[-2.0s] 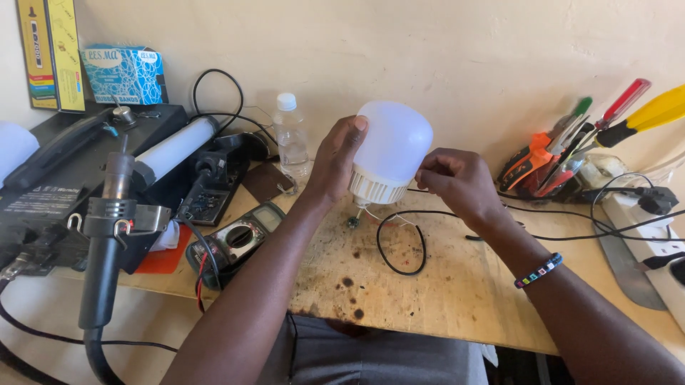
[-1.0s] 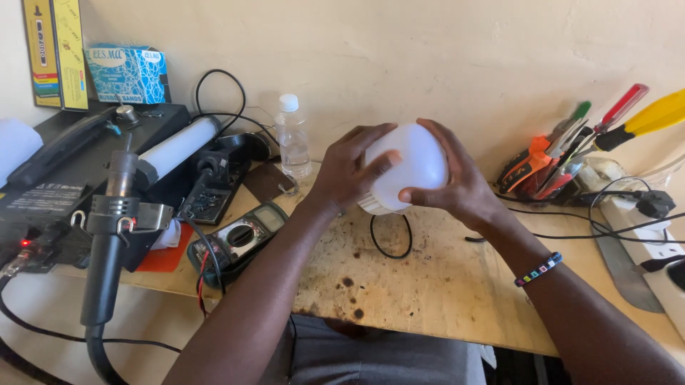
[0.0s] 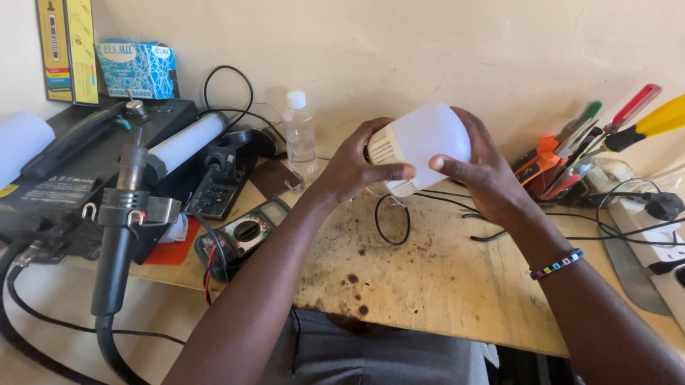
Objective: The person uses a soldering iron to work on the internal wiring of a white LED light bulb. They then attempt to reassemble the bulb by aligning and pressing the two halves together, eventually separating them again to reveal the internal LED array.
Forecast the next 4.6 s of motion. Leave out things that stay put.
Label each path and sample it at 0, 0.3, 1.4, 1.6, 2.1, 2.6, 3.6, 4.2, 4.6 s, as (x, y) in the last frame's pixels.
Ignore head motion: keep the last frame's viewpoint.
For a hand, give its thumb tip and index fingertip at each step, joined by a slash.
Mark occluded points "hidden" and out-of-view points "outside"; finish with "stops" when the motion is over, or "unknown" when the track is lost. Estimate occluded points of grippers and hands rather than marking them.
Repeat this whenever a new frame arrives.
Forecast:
white LED light bulb: (417, 150) (400, 120) (380, 106) (399, 134) (414, 173) (418, 176) stops
black power cable: (402, 241) (402, 241) (433, 273) (440, 265) stops
left hand: (415, 176)/(394, 118) (386, 126)/(372, 112) (347, 103)/(358, 112) (377, 122)/(378, 133) (412, 158)/(393, 158) (413, 214)/(398, 148) (415, 204)/(404, 146) stops
right hand: (426, 158)/(447, 103) (425, 175)/(427, 139) (455, 239)/(450, 233) (453, 199)/(440, 191) (422, 209)/(428, 130) (416, 211)/(417, 144) (419, 197)/(419, 143) (423, 179)/(419, 142) (419, 181)/(417, 140)

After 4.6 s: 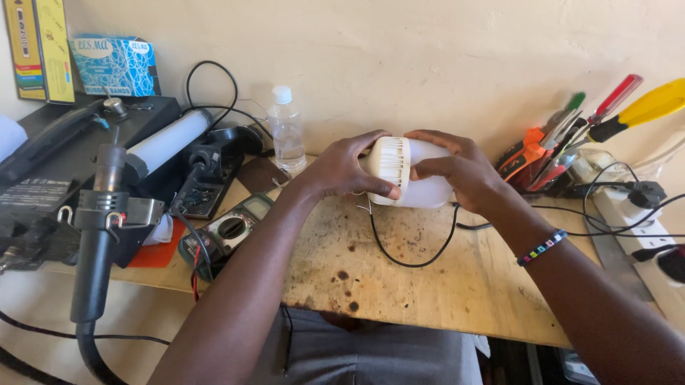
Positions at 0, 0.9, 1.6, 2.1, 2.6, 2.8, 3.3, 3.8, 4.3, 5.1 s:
left hand: (402, 200)/(392, 136) (398, 206)/(392, 129) (396, 160)/(384, 129) (401, 163)/(387, 132) (403, 163)/(389, 130) (402, 163)/(388, 131) (399, 165)/(388, 128) (395, 168)/(388, 129) (396, 167)/(388, 126) (409, 178)/(391, 130)
right hand: (407, 176)/(405, 135) (407, 166)/(410, 133) (404, 167)/(412, 128) (409, 168)/(410, 132) (408, 172)/(409, 134) (414, 171)/(413, 134) (408, 184)/(410, 132) (404, 187)/(413, 133) (405, 185)/(417, 133) (411, 190)/(416, 129)

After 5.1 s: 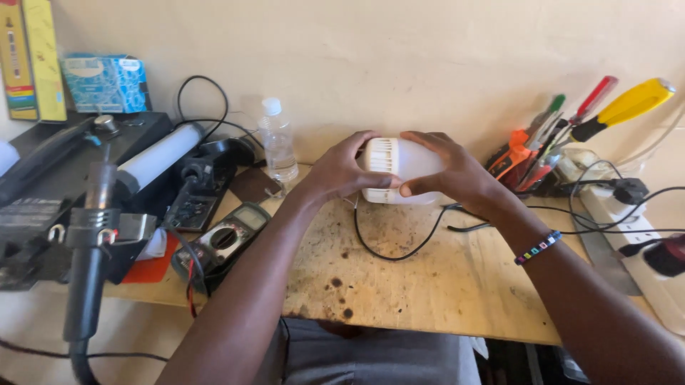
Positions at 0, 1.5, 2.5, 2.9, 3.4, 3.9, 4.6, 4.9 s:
left hand: (398, 183)/(379, 136) (400, 196)/(385, 136) (413, 187)/(389, 140) (409, 187)/(389, 140) (399, 193)/(390, 141) (411, 201)/(391, 138) (407, 205)/(395, 141) (407, 210)/(397, 141)
right hand: (400, 195)/(403, 134) (393, 183)/(406, 137) (397, 201)/(401, 140) (397, 205)/(402, 142) (399, 209)/(400, 142) (393, 178)/(401, 134) (386, 182)/(392, 140) (387, 183)/(393, 139)

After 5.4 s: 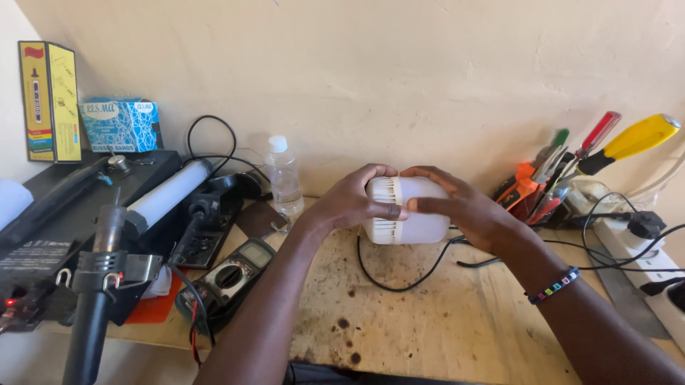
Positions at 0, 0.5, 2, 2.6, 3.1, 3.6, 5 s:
left hand: (410, 221)/(395, 175) (418, 229)/(399, 178) (404, 231)/(396, 173) (400, 235)/(399, 177) stops
right hand: (405, 206)/(402, 172) (404, 204)/(405, 173) (401, 213)/(403, 178) (389, 227)/(396, 179) (403, 216)/(401, 177) (394, 221)/(398, 179) (393, 228)/(396, 181)

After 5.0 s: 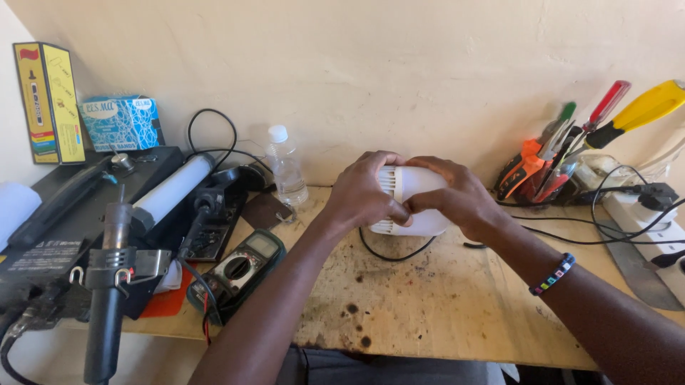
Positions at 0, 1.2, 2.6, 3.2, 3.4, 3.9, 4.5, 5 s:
left hand: (407, 221)/(404, 161) (410, 223)/(401, 163) (409, 228)/(399, 159) (410, 227)/(400, 165) (412, 224)/(402, 165) (416, 233)/(400, 166) (412, 232)/(398, 171) (413, 238)/(399, 168)
right hand: (397, 212)/(398, 164) (403, 212)/(396, 168) (407, 216)/(403, 163) (400, 210)/(399, 169) (395, 211)/(399, 170) (409, 197)/(404, 167) (399, 210)/(397, 175) (405, 216)/(401, 170)

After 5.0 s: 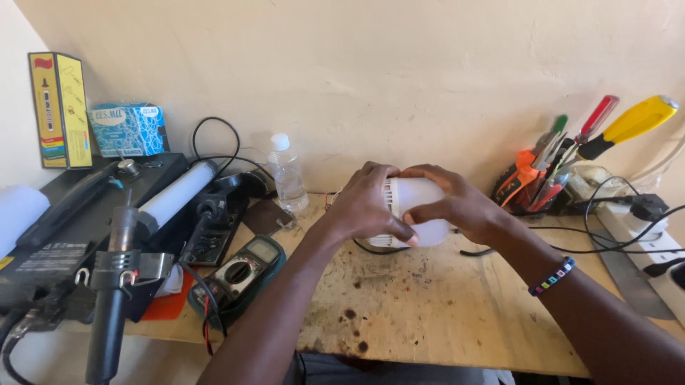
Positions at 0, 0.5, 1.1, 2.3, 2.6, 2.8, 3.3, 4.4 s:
right hand: (401, 222)/(398, 177) (396, 208)/(399, 173) (390, 213)/(393, 172) (396, 212)/(398, 179) (394, 214)/(397, 179) (394, 215)/(395, 178) (403, 224)/(397, 180) (394, 220)/(392, 179)

